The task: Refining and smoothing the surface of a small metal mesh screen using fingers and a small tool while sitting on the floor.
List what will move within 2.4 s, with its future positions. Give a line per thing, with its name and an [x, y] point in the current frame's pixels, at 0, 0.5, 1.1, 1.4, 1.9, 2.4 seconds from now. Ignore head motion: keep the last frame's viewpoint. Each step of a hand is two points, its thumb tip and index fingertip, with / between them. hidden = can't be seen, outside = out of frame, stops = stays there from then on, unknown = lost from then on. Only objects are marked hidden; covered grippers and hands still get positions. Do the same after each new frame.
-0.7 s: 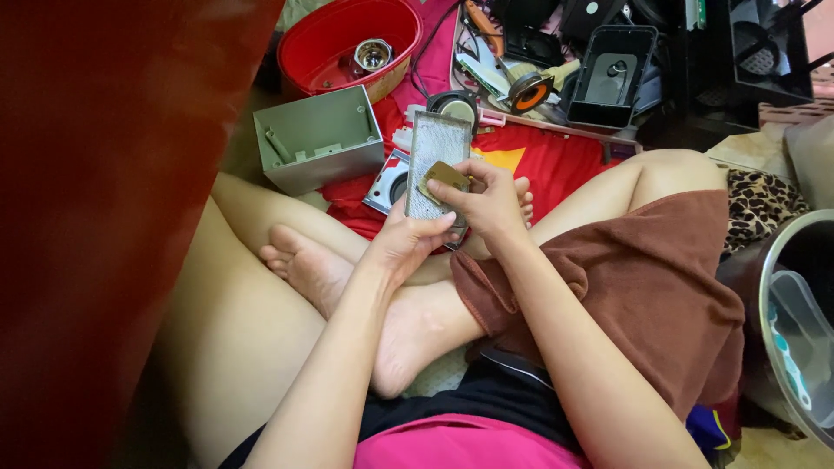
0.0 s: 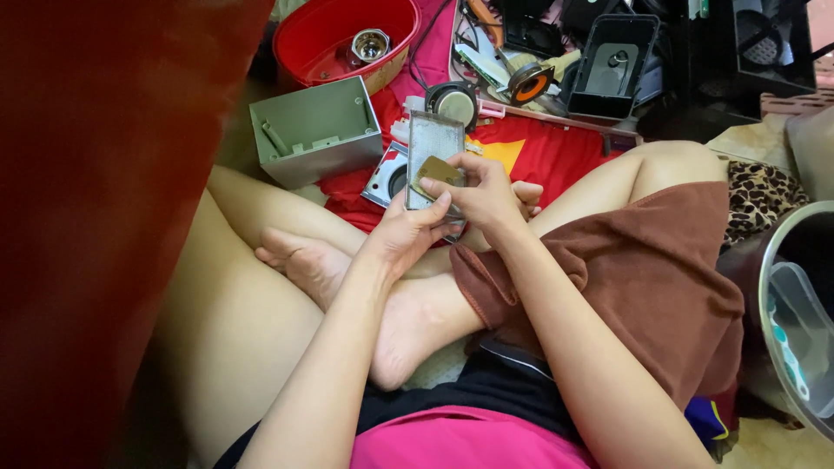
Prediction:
silver rectangular metal mesh screen: [435, 162] [440, 164] [460, 184] [443, 195] [432, 198] [433, 201]
small brown sanding pad: [437, 176] [442, 170] [475, 156] [484, 160] [467, 165] [443, 179]
left hand: [451, 196]/[440, 182] [456, 202]/[445, 184] [470, 205]/[469, 198] [448, 182]/[461, 184] [432, 180]/[439, 178] [424, 177]/[431, 183]
right hand: [419, 186]/[430, 175] [426, 182]/[439, 167] [462, 162]/[478, 153] [470, 163]/[484, 160] [449, 170]/[462, 164] [424, 195]/[445, 176]

